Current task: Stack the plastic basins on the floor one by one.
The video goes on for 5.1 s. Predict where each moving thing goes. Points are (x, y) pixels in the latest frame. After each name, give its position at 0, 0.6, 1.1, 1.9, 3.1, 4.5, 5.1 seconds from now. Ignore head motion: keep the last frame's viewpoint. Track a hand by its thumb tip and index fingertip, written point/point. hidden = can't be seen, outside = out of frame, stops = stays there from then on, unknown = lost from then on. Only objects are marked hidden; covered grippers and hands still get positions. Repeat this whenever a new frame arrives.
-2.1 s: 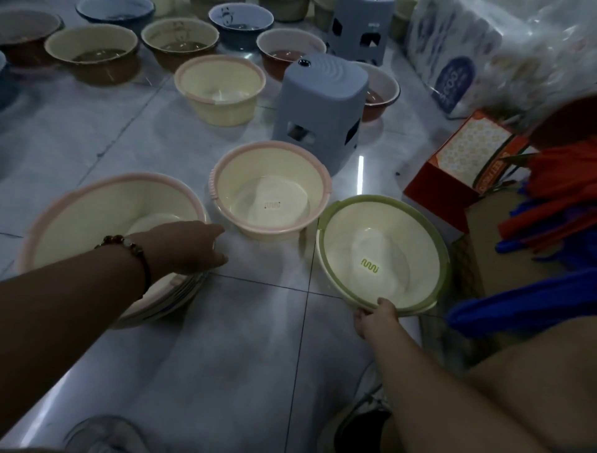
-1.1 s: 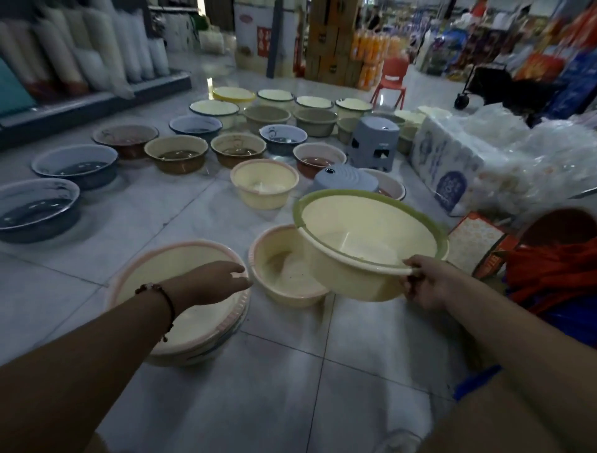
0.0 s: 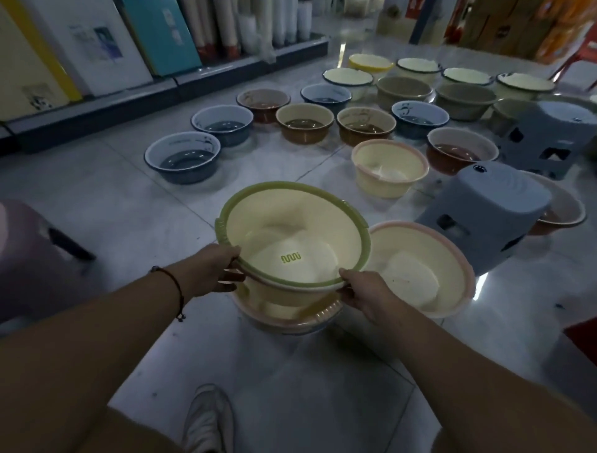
cream plastic basin with green rim: (293, 241) (289, 261) (289, 266) (294, 257) (294, 257) (294, 257) hidden
cream plastic basin with pink rim: (418, 271) (418, 271) (418, 271) (418, 271) (419, 297) (291, 254) (292, 270)
left hand: (241, 249)/(242, 260) (241, 283)/(238, 293) (248, 303)/(240, 298) (376, 294)/(381, 266) (350, 292)/(354, 267) (240, 262)/(232, 274) (270, 306)/(252, 299)
right hand: (339, 272)/(341, 273) (323, 290)/(350, 287) (324, 291)/(339, 285) (409, 324)/(423, 298) (450, 312)/(449, 313) (338, 266)/(339, 272) (317, 299)/(362, 278)

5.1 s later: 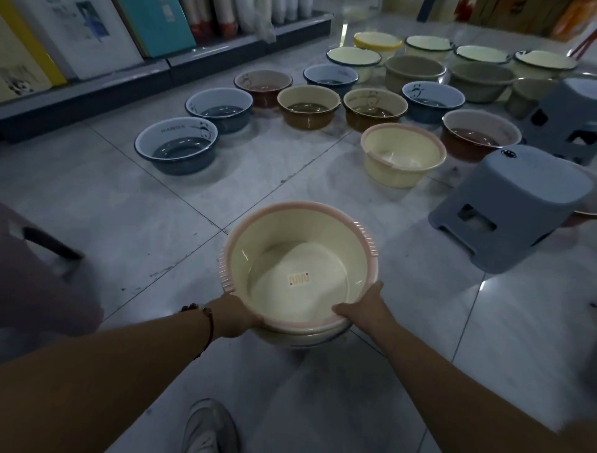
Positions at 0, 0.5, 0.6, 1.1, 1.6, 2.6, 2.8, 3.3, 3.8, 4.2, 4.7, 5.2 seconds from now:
cream plastic basin with pink rim: (299, 268) (295, 271) (288, 288) stops
cream plastic basin with pink rim: (403, 154) (403, 154) (403, 154) (403, 154) (403, 154) (403, 154) (403, 154) (403, 154) (403, 154) (403, 154) (403, 149) (397, 129)
left hand: (278, 317)/(257, 307) (264, 286)/(257, 282) (289, 267)/(284, 253) (404, 202)/(389, 178) outside outside outside outside outside (421, 15)/(404, 21) (388, 129)/(375, 125) (384, 116)/(367, 114)
right hand: (332, 306)/(382, 281) (341, 313)/(373, 285) (354, 294)/(371, 281) (499, 213)/(517, 190) outside outside outside outside outside (464, 18)/(454, 29) (417, 133)/(415, 125) (403, 104)/(402, 106)

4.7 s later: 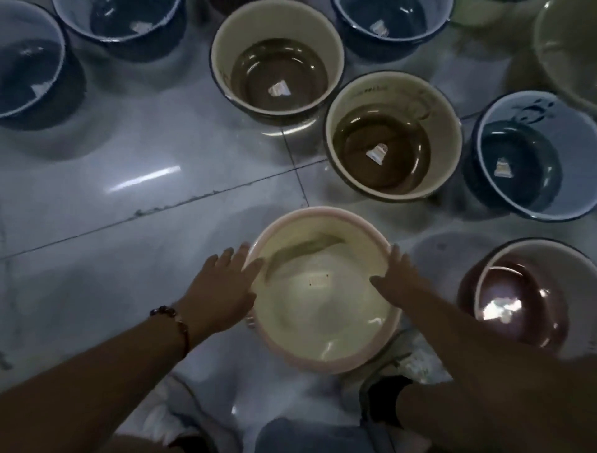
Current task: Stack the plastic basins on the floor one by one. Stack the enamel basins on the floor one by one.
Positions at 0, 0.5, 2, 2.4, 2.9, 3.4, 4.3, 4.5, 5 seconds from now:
cream plastic basin with pink rim: (322, 290) (267, 305) outside outside outside outside hidden hidden hidden
blue panda enamel basin: (26, 64) (26, 64) (26, 64) (26, 64) (26, 64) (26, 64) (26, 64) (34, 87) (36, 116)
left hand: (257, 290)/(260, 252) (178, 324)/(173, 279) outside outside outside outside (21, 158)/outside (29, 160)/(3, 142) (49, 189)/(30, 178)
right hand: (370, 279)/(394, 251) (326, 259)/(328, 255) outside outside (33, 353)/(32, 280) (92, 203)/(75, 130) (49, 129)/(26, 95) (39, 100)/(59, 100) (79, 105)/(76, 100)

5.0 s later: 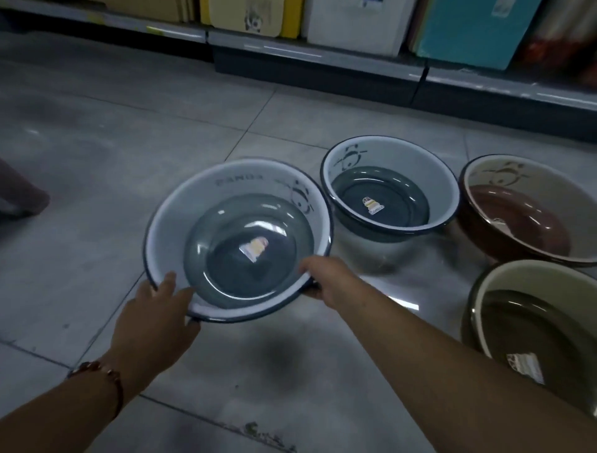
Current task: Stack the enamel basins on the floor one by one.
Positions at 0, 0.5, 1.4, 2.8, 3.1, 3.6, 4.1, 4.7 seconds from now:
blue panda enamel basin: (239, 239) (358, 137) (345, 255) (348, 271) stops
blue panda enamel basin: (390, 187) (390, 187) (338, 328) hidden hidden hidden hidden hidden
brown and cream enamel basin: (536, 332) (536, 332) (536, 332) (536, 332) (530, 347) (535, 343) (462, 245) (348, 252)
left hand: (189, 340)/(184, 310) (293, 247)/(285, 198) (312, 324)/(315, 284) (473, 378)/(471, 350) (511, 383)/(506, 368) (534, 321)/(486, 290) (410, 249)/(406, 247) (284, 254)/(272, 269)
right hand: (298, 271)/(298, 264) (397, 177)/(393, 171) (403, 299)/(417, 286) outside outside outside outside (437, 306)/(455, 270)

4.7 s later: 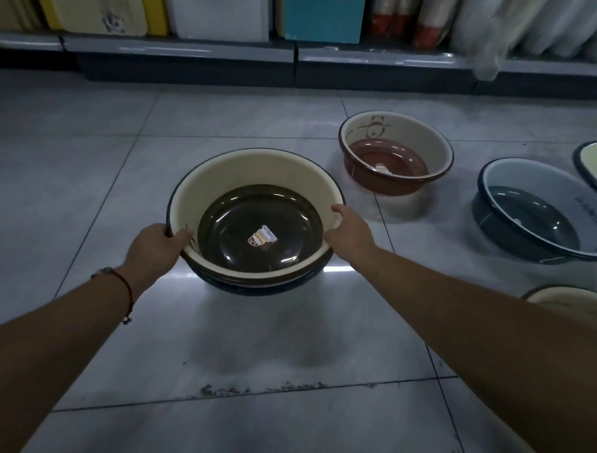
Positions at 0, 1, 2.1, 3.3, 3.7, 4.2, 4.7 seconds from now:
brown and cream enamel basin: (257, 217) (276, 219) stops
dark red panda enamel basin: (396, 152) (396, 152) (395, 149) (442, 240) (441, 241) (450, 232) (434, 180)
left hand: (190, 229)/(183, 245) (273, 250)/(265, 220) (321, 241)/(339, 206) (310, 286)/(321, 262) (314, 281)/(326, 236) (313, 283)/(323, 240) (312, 194)/(309, 204)
right hand: (327, 232)/(334, 203) (338, 248)/(346, 220) (383, 191)/(384, 170) (429, 292)/(439, 294) (480, 277)/(477, 283) (477, 268)/(477, 271) (486, 227)/(487, 224)

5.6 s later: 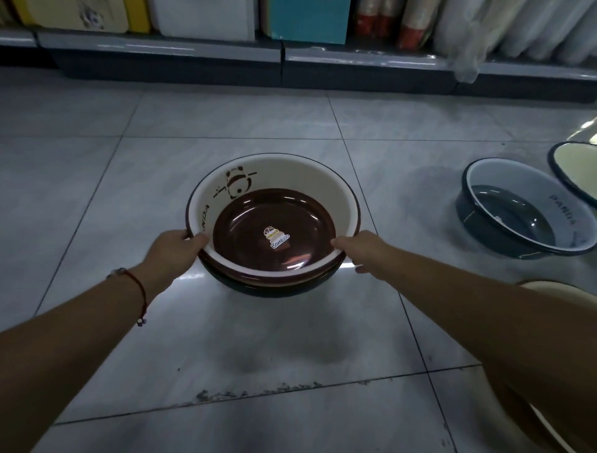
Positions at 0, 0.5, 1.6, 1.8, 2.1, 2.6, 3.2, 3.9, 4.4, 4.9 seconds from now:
dark red panda enamel basin: (272, 219) (330, 244) (364, 247) stops
blue panda enamel basin: (527, 207) (527, 207) (527, 207) (527, 207) (518, 217) (509, 224) (511, 201) (407, 186) (366, 230) (357, 239)
left hand: (207, 229)/(204, 236) (280, 268)/(265, 226) (439, 305)/(438, 277) (440, 301)/(441, 269) (433, 299)/(439, 274) (428, 301)/(434, 278) (440, 304)/(431, 284) (301, 174)/(307, 190) (299, 221)/(297, 220) (304, 242)/(299, 237)
right hand: (333, 240)/(342, 243) (393, 279)/(411, 257) (511, 257)/(530, 225) (507, 257)/(524, 228) (506, 245)/(516, 245) (545, 263)/(572, 265) (584, 232)/(588, 238) (503, 211)/(500, 204) (458, 245)/(451, 236) (434, 263)/(436, 264)

